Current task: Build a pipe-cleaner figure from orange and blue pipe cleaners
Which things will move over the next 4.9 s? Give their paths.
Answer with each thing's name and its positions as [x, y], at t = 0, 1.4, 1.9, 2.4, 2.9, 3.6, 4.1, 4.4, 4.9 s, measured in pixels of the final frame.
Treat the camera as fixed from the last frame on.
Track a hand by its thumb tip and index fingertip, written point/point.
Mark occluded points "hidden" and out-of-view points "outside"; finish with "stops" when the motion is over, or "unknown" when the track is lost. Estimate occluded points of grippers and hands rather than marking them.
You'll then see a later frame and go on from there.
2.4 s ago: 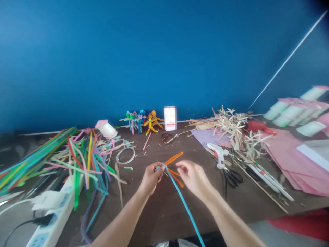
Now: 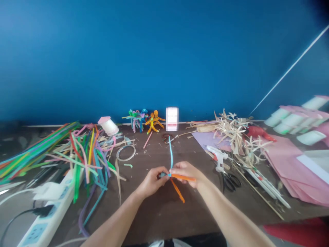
orange pipe-cleaner figure: [173, 176] [176, 170] [172, 170] [176, 178] [178, 172] [173, 166] [173, 180] [179, 182] [175, 169]
blue pipe cleaner: [171, 155] [217, 178] [208, 185] [182, 143] [187, 152] [203, 192] [193, 144] [182, 156] [205, 167]
left hand: [170, 177]/[169, 179] [173, 164]/[172, 170] [170, 167]/[172, 169] [176, 176]/[179, 177] [178, 170]/[175, 173] [172, 165]/[171, 169] [174, 177]/[175, 179] [177, 179]/[179, 182] [174, 166]/[172, 172]
right hand: [169, 171]/[174, 175] [178, 169]/[174, 168] [176, 170]/[171, 172] [178, 167]/[178, 169] [180, 163]/[182, 166] [177, 174]/[172, 171] [180, 170]/[179, 171] [178, 170]/[180, 170] [180, 168]/[182, 170]

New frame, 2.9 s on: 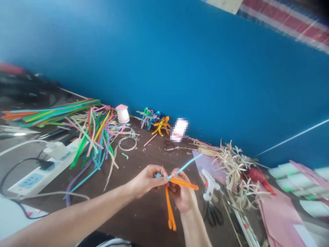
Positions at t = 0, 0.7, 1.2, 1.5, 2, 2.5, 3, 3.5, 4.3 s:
orange pipe-cleaner figure: [169, 181] [166, 174] [161, 187] [167, 191] [167, 177] [165, 179] [162, 190] [168, 187] [168, 182]
blue pipe cleaner: [184, 167] [185, 211] [192, 161] [178, 168] [196, 188] [188, 212] [177, 161] [182, 172] [202, 207]
left hand: [170, 179]/[166, 181] [166, 172]/[163, 176] [163, 184]/[164, 187] [166, 188]/[167, 191] [167, 174]/[163, 179] [163, 176]/[163, 179] [164, 186]/[165, 188] [168, 183]/[165, 185] [167, 182]/[166, 182]
right hand: [174, 174]/[174, 178] [167, 182]/[164, 178] [172, 180]/[170, 181] [170, 180]/[171, 181] [172, 179]/[173, 181] [171, 183]/[167, 181] [168, 181]/[168, 185] [173, 178]/[173, 181] [171, 178]/[170, 183]

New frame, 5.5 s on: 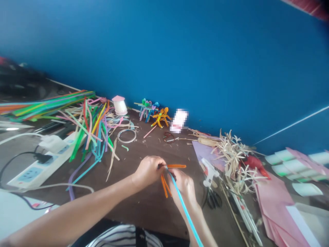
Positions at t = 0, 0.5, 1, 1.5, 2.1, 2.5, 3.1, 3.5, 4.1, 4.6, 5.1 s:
orange pipe-cleaner figure: [166, 170] [162, 181] [168, 168] [167, 170] [170, 180] [169, 169] [168, 170] [167, 169] [163, 184] [166, 175] [165, 170]
blue pipe cleaner: [184, 205] [183, 154] [198, 173] [193, 199] [183, 167] [195, 177] [198, 178] [188, 194] [180, 157] [184, 166] [185, 193]
left hand: [164, 167]/[165, 169] [166, 176]/[166, 178] [169, 166]/[169, 170] [164, 166]/[165, 169] [172, 177]/[172, 179] [171, 165]/[170, 170] [172, 169]/[173, 168] [167, 166]/[169, 166] [169, 182]/[170, 182] [170, 174]/[167, 177] [165, 167]/[165, 169]
right hand: [170, 174]/[166, 173] [170, 170]/[171, 173] [174, 166]/[175, 170] [171, 174]/[167, 173] [177, 171]/[177, 173] [175, 168]/[176, 171] [174, 169]/[174, 173] [171, 175]/[167, 174] [173, 171]/[174, 172] [172, 170]/[175, 174] [170, 177]/[167, 179]

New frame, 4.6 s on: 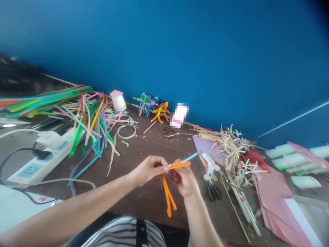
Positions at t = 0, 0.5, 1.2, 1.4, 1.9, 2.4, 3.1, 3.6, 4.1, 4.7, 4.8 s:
orange pipe-cleaner figure: [167, 170] [165, 165] [167, 177] [168, 172] [167, 169] [166, 166] [164, 180] [166, 164] [166, 163] [166, 170] [168, 171]
blue pipe cleaner: [185, 161] [185, 187] [181, 159] [181, 161] [187, 161] [184, 183] [180, 160] [188, 169] [181, 181] [187, 176] [187, 174]
left hand: [171, 169]/[167, 171] [165, 162]/[165, 164] [170, 174]/[170, 175] [171, 170]/[170, 172] [172, 167]/[169, 169] [166, 162]/[166, 163] [169, 177]/[169, 178] [169, 161]/[168, 164] [167, 160]/[167, 161] [165, 161]/[169, 160] [167, 164]/[170, 162]
right hand: [173, 165]/[176, 168] [170, 171]/[168, 174] [174, 163]/[176, 166] [174, 165]/[176, 167] [175, 164]/[176, 165] [170, 172]/[167, 174] [174, 166]/[175, 167] [176, 164]/[177, 167] [171, 169]/[169, 169] [176, 166]/[174, 169] [175, 166]/[173, 169]

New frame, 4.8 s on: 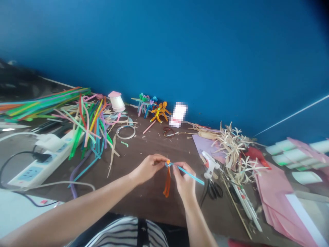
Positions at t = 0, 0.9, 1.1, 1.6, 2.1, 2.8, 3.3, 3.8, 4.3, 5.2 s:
orange pipe-cleaner figure: [168, 170] [164, 163] [162, 166] [161, 179] [164, 164] [160, 177] [163, 164] [156, 178] [156, 178] [162, 173]
blue pipe cleaner: [187, 173] [177, 180] [174, 179] [176, 158] [183, 170] [177, 159] [180, 167] [175, 168] [177, 161] [175, 163]
left hand: [167, 163]/[170, 161] [164, 160]/[164, 165] [161, 163]/[162, 166] [166, 175]/[164, 179] [164, 162]/[164, 166] [164, 172]/[165, 175] [165, 163]/[166, 165] [158, 164]/[163, 167] [163, 171]/[164, 173] [166, 170]/[166, 173]
right hand: [175, 165]/[173, 168] [169, 172]/[165, 168] [169, 174]/[162, 171] [169, 167]/[170, 168] [170, 167]/[171, 171] [171, 167]/[171, 167] [169, 164]/[171, 169] [169, 169]/[166, 170] [169, 165]/[170, 166] [170, 165]/[171, 165]

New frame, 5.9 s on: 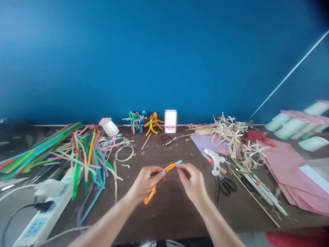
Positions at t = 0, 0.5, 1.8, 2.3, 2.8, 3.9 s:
orange pipe-cleaner figure: [161, 174] [161, 175] [162, 182] [164, 180] [166, 183] [164, 191]
blue pipe cleaner: [176, 164] [166, 173] [167, 177] [170, 176] [170, 177] [179, 173]
left hand: [166, 173]/[166, 179] [163, 171]/[164, 174] [162, 175]/[166, 174] [164, 172]/[170, 175] [172, 178]/[173, 175] [167, 181]/[168, 184]
right hand: [179, 171]/[175, 169] [172, 182]/[166, 179] [172, 184]/[171, 191] [175, 178]/[172, 185] [174, 179]/[169, 185] [176, 174]/[175, 177]

